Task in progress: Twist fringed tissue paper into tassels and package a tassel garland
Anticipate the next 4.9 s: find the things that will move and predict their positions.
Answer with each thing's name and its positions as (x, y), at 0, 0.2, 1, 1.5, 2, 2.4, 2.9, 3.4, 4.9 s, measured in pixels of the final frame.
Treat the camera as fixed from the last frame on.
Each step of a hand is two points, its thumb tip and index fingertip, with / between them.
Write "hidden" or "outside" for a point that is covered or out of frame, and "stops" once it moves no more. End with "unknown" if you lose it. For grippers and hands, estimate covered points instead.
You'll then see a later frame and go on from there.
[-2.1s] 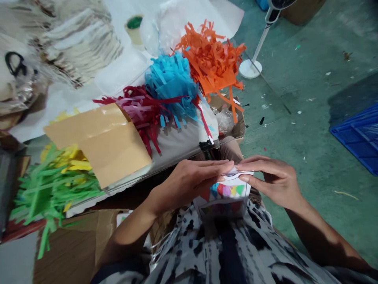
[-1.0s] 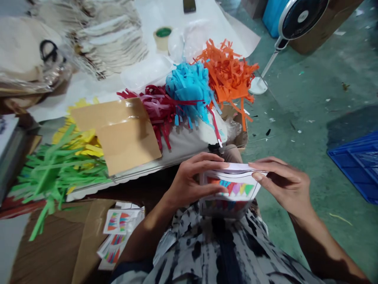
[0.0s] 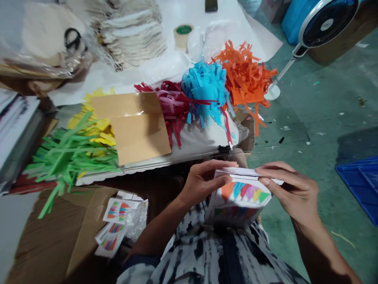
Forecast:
white packet with tassel garland picture: (239, 199) (235, 199) (209, 158) (210, 119) (112, 99) stops
tan paper envelope: (135, 126) (135, 126) (135, 126) (136, 129) (143, 129) (146, 129) (152, 123) (165, 131) (172, 153)
left hand: (234, 180)/(236, 167) (229, 177)/(230, 173) (168, 144)/(170, 124) (111, 139)/(116, 138) (138, 114)/(140, 117) (137, 105)/(141, 107) (89, 101)/(84, 93) (107, 121)/(98, 97) (123, 120)/(127, 122)
right hand: (260, 179)/(259, 173) (257, 178)/(255, 172) (249, 117)/(249, 112) (244, 91)/(244, 90) (142, 101)/(158, 110) (140, 105)/(155, 111) (156, 94)/(173, 81) (179, 111)/(173, 87) (182, 125)/(187, 117)

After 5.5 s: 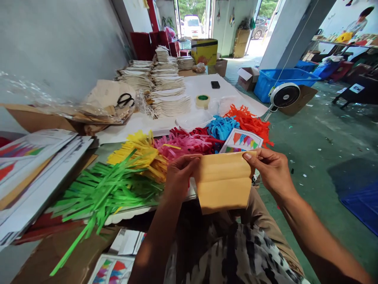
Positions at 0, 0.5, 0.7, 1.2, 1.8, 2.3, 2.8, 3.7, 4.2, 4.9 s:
tan paper envelope: (223, 181) (229, 175) (230, 177) (233, 180) (238, 181) (234, 181) (233, 182) (232, 184) (239, 197) (235, 196)
left hand: (201, 159)/(199, 157) (205, 152)/(206, 159) (207, 150)/(209, 158) (221, 158)/(218, 160) (209, 150)/(213, 158) (212, 153)/(211, 163) (212, 155)/(211, 165) (219, 163)/(219, 161) (217, 161)/(215, 163) (223, 161)/(224, 164)
right hand: (243, 155)/(243, 160) (253, 154)/(254, 154) (256, 154)/(256, 153) (258, 158)/(259, 155) (264, 158)/(266, 157) (259, 164)/(262, 163) (260, 166)/(262, 165) (259, 169)/(262, 167) (257, 167)/(258, 166) (260, 172)/(260, 168)

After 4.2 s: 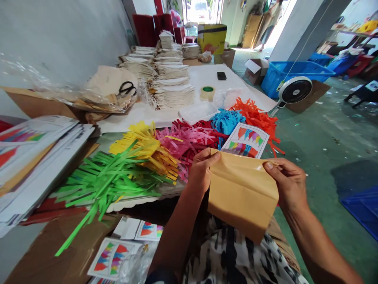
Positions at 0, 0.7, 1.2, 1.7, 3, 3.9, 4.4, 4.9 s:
white packet with tassel garland picture: (244, 144) (244, 144) (244, 144) (244, 144) (244, 144) (244, 144) (253, 146) (272, 154)
tan paper envelope: (242, 193) (238, 192) (238, 193) (237, 193) (233, 198) (182, 150) (188, 141) (188, 141)
left hand: (222, 155)/(219, 158) (228, 156)/(228, 159) (236, 167)/(234, 169) (233, 167)/(232, 176) (235, 169)/(232, 181) (173, 116)/(172, 113) (235, 123)/(232, 124) (248, 136)/(238, 121)
right hand: (264, 164)/(265, 163) (266, 169)/(266, 165) (248, 172)/(245, 172) (249, 176)/(246, 167) (245, 176)/(238, 175) (280, 165)/(279, 166) (277, 149)/(275, 151) (283, 144)/(275, 149)

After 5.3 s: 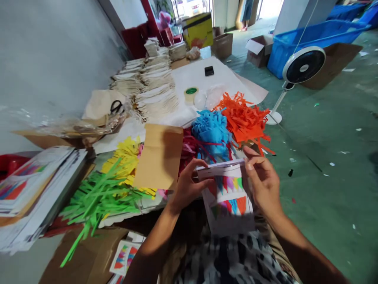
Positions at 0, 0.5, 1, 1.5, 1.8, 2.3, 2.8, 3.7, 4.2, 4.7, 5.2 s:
white packet with tassel garland picture: (227, 196) (239, 248) outside outside outside outside outside outside outside (252, 283) (253, 278)
left hand: (216, 182)/(210, 168) (234, 225)/(237, 209) (252, 268)/(261, 253) outside/(274, 278) (261, 273)/(272, 264) outside/(272, 273) (262, 275)/(266, 257) outside/(271, 252) (265, 274)/(273, 252) (266, 254)/(265, 241) (259, 249)/(261, 239)
right hand: (245, 166)/(245, 167) (250, 200)/(249, 199) (278, 253)/(280, 260) (283, 267)/(284, 274) (290, 251)/(292, 256) (297, 259)/(305, 266) (332, 256)/(343, 257) (290, 247)/(291, 251) (284, 236)/(284, 237) (270, 225)/(266, 221) (306, 250)/(310, 251)

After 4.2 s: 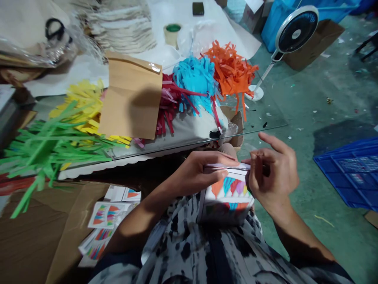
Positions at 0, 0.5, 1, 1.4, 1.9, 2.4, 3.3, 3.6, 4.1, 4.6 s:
white packet with tassel garland picture: (226, 195) (222, 191) (224, 190) (229, 190) (235, 190) (233, 194) (232, 193) (233, 194) (235, 196) (231, 196)
left hand: (234, 178)/(242, 166) (237, 169)/(237, 163) (232, 167)/(234, 163) (234, 172)/(237, 167) (238, 176)/(244, 171) (240, 177)/(245, 171) (237, 177)/(242, 169) (240, 180)/(243, 161) (240, 183)/(239, 176) (232, 172)/(231, 168)
right hand: (253, 157)/(254, 153) (244, 150)/(241, 143) (269, 158)/(272, 159) (278, 179)/(280, 182) (254, 190)/(254, 190) (249, 174)/(249, 174) (244, 173)/(255, 161) (243, 175)/(242, 171) (251, 180)/(251, 169) (248, 180)/(239, 168)

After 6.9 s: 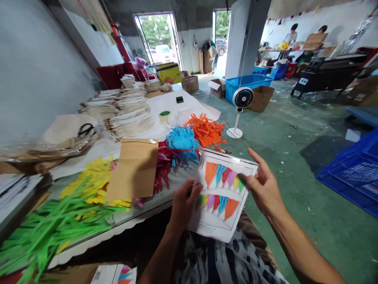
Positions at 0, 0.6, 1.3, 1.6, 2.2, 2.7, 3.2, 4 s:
white packet with tassel garland picture: (221, 195) (228, 188) (230, 174) (233, 184) (243, 208) (238, 208) (239, 209) (233, 208)
left hand: (200, 185)/(200, 191) (215, 196)/(211, 181) (219, 196)/(208, 174) (246, 225)/(228, 184) (231, 217)/(226, 195) (217, 210)/(216, 202) (220, 211)/(215, 191) (218, 205)/(217, 193)
right hand: (242, 175)/(244, 156) (239, 180)/(242, 166) (242, 195)/(242, 181) (233, 221)/(234, 195) (255, 202)/(257, 192) (250, 207)/(255, 202) (251, 212)/(254, 205) (245, 208)/(247, 200)

